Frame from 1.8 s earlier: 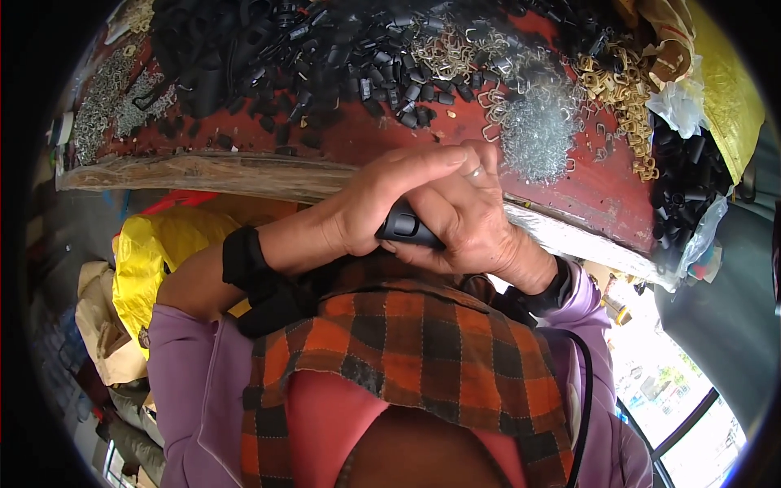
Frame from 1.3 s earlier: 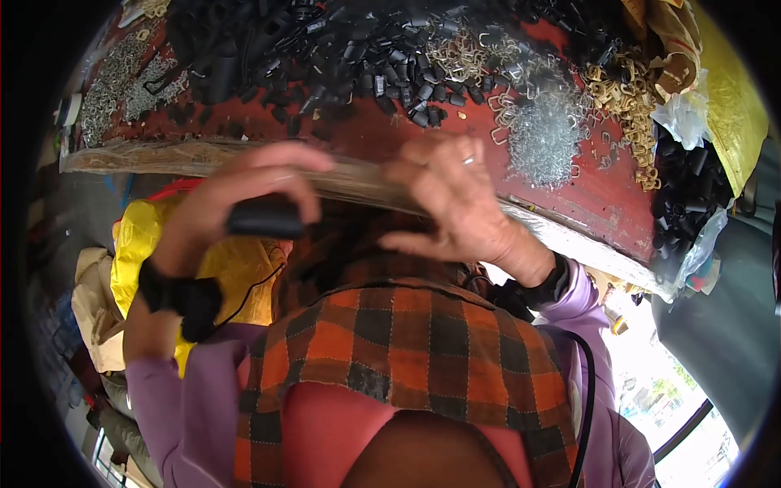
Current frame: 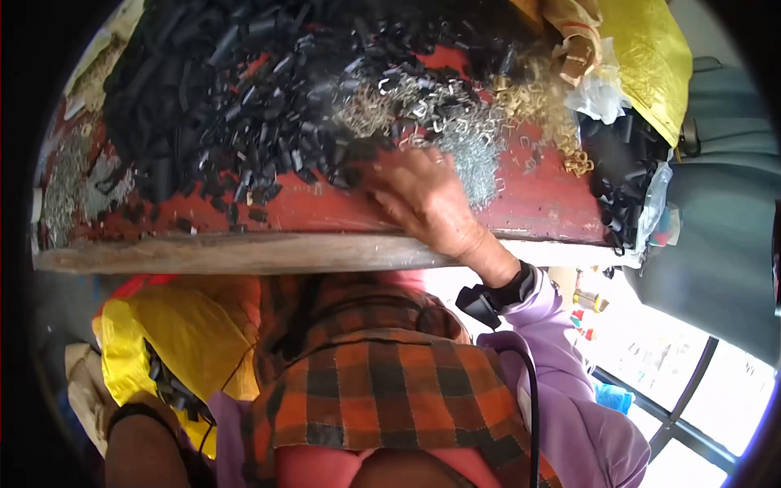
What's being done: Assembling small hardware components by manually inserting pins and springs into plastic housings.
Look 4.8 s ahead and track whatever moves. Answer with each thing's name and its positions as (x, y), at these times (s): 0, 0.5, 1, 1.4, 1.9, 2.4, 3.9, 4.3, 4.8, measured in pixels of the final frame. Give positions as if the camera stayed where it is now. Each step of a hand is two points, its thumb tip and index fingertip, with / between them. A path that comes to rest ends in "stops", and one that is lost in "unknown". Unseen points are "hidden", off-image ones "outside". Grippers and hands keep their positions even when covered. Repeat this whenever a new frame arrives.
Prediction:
right hand: (396, 192)/(387, 171) (411, 239)/(409, 224) (392, 260)/(389, 244) (423, 318)/(422, 306) (397, 352)/(400, 344) (418, 353)/(423, 343) (379, 320)/(383, 316) (377, 299)/(380, 293) (386, 146)/(386, 141)

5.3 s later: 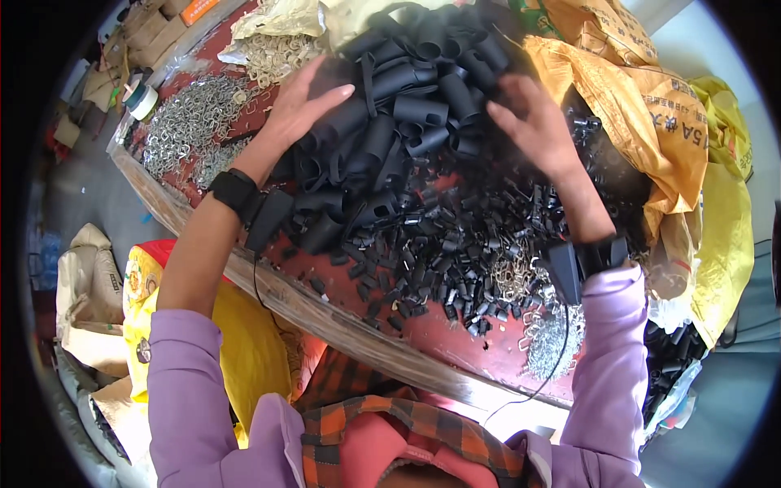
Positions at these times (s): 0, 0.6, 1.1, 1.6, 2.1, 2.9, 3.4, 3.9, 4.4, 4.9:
pile of black cylindrical housings with straps: (397, 110) (430, 148) (418, 169) (415, 168) (408, 174) (417, 175) (413, 179) (421, 163) (420, 176) (425, 180)
left hand: (347, 91)/(322, 56) (393, 172)/(380, 110) (337, 304)/(326, 203) (359, 319)/(329, 239) (397, 323)/(358, 253) (437, 337)/(402, 275) (332, 283)/(299, 244) (319, 247)/(284, 207) (333, 289)/(292, 237) (234, 243)/(211, 217)
right hand: (491, 111)/(500, 90) (471, 155)/(476, 106) (461, 124)/(472, 90) (540, 255)/(551, 225) (559, 287)/(567, 266) (561, 349)/(570, 329) (558, 379)/(566, 360) (500, 408)/(507, 393) (493, 402)/(496, 395) (496, 396)/(496, 393)

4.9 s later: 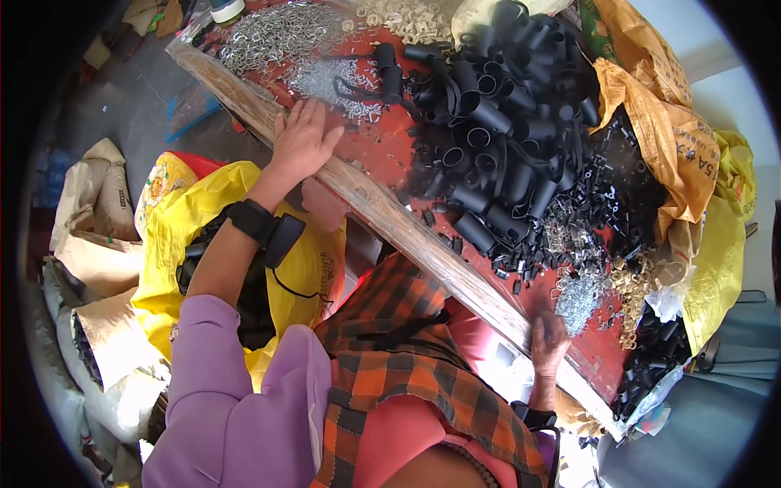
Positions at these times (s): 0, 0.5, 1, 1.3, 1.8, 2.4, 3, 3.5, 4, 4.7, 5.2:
small black plastic insert with stem: hidden hidden hidden hidden hidden (530, 268) (558, 293) (565, 296) (560, 298) (560, 310) (558, 303)
left hand: (337, 126)/(313, 101) (373, 139)/(356, 105) (488, 208)/(482, 168) (485, 218)/(483, 176) (554, 259)/(554, 246) (536, 267)/(534, 273) (558, 308)/(561, 300) (569, 304)/(567, 301) (560, 300)/(563, 300) (554, 313)/(554, 313) (553, 309)/(552, 309)
right hand: (542, 319)/(543, 315) (556, 319)/(558, 316) (573, 311)/(577, 307) (619, 285)/(624, 275) (611, 248)/(617, 237) (578, 307)/(580, 300) (569, 313)/(567, 308) (576, 311)/(566, 305) (564, 317)/(564, 316) (551, 325)/(557, 320) (552, 318)/(558, 314)

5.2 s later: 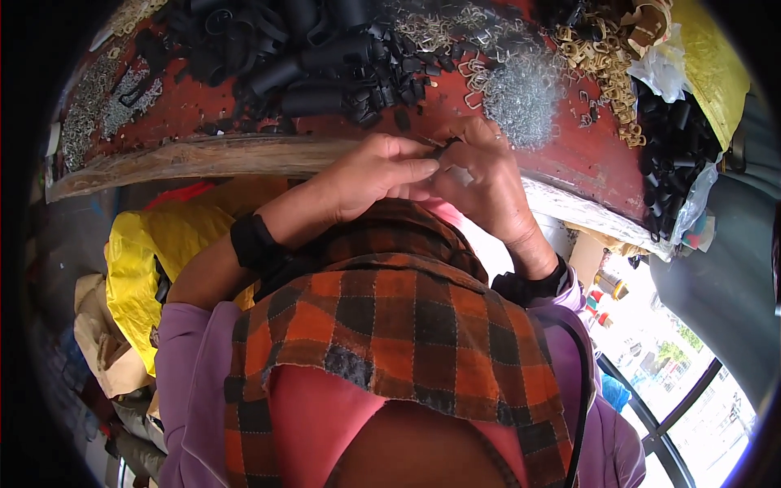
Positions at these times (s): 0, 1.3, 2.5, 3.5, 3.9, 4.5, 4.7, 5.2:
small black plastic insert with stem: (442, 150) (429, 121) (431, 122) (438, 124) (439, 135) (445, 151) (450, 163) (439, 156)
left hand: (433, 163)/(446, 160) (402, 128)/(422, 116) (408, 125)/(428, 115) (412, 126)/(433, 118) (414, 144)/(431, 136) (418, 150)/(443, 154) (423, 157)/(448, 160) (421, 163)/(438, 162)
right hand: (446, 175)/(448, 166) (455, 147)/(454, 134) (454, 138)/(459, 135) (451, 150)/(456, 148) (452, 148)/(460, 151) (449, 167)/(460, 167) (456, 180)/(469, 177) (444, 174)/(453, 175)

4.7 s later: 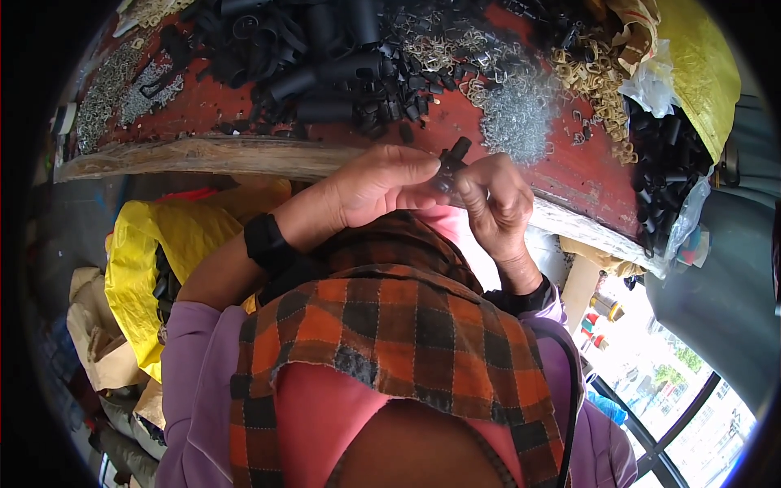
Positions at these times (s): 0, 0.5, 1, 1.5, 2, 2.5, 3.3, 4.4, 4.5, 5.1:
small black plastic insert with stem: (450, 166) (441, 160) (410, 130) (397, 116) (399, 116) (396, 123) (363, 120) (384, 123) (384, 123) (344, 126)
beige plastic clip: hidden hidden hidden hidden hidden (407, 124) (364, 123) hidden hidden (334, 137)
left hand: (426, 159)/(448, 164) (424, 166)/(439, 166) (391, 135)/(407, 136) (382, 119)/(401, 117) (384, 122)/(401, 116) (376, 127)/(393, 122) (352, 120)/(372, 122) (369, 127)/(385, 122) (368, 127)/(385, 123) (319, 133)/(341, 138)
right hand: (455, 180)/(466, 178) (445, 176)/(452, 178) (450, 97)/(447, 87) (556, 90)/(557, 82) (577, 92)/(586, 88) (424, 119)/(421, 113) (429, 118)/(431, 99) (382, 132)/(390, 115) (381, 132)/(390, 109) (362, 89)/(366, 58)

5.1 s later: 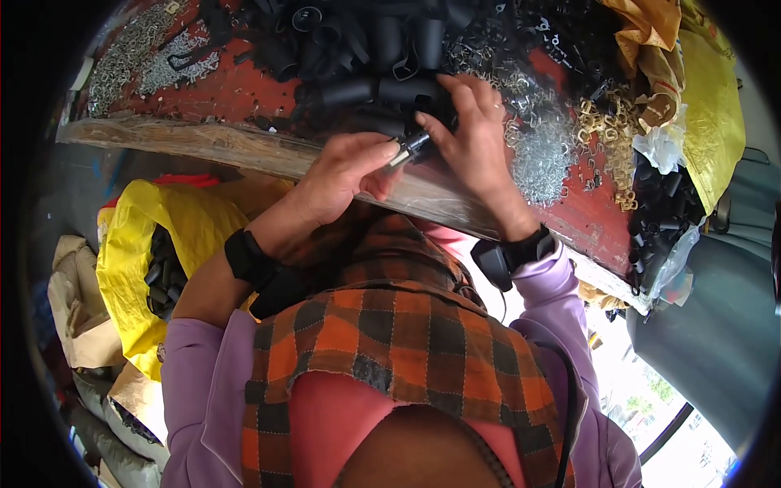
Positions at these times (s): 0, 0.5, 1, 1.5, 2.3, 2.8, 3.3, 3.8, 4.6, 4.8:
small black plastic insert with stem: (412, 146) (420, 151) (437, 167) hidden hidden hidden hidden hidden hidden hidden
black cylindrical plastic housing: (409, 91) (556, 141) (453, 163) (452, 195) (408, 204) (384, 196) hidden hidden hidden hidden
small black plastic insert with stem: hidden hidden hidden hidden hidden hidden hidden hidden (462, 119) (443, 146)
left hand: (389, 148)/(405, 156) (405, 151)/(414, 144) (427, 166)/(433, 162) (442, 183)/(441, 179) (431, 143)/(455, 170) (408, 140)/(425, 161) (156, 271)/(149, 257) (447, 127)/(445, 112) (468, 120)/(465, 116) (440, 144)/(440, 137)
right hand: (429, 112)/(442, 83) (589, 144)/(573, 119) (476, 169)/(475, 157) (462, 164)/(458, 166) (430, 182)/(433, 168) (427, 168)/(430, 145) (477, 137)/(481, 128) (535, 54)/(538, 44) (498, 161)/(497, 152) (527, 188)/(529, 179)

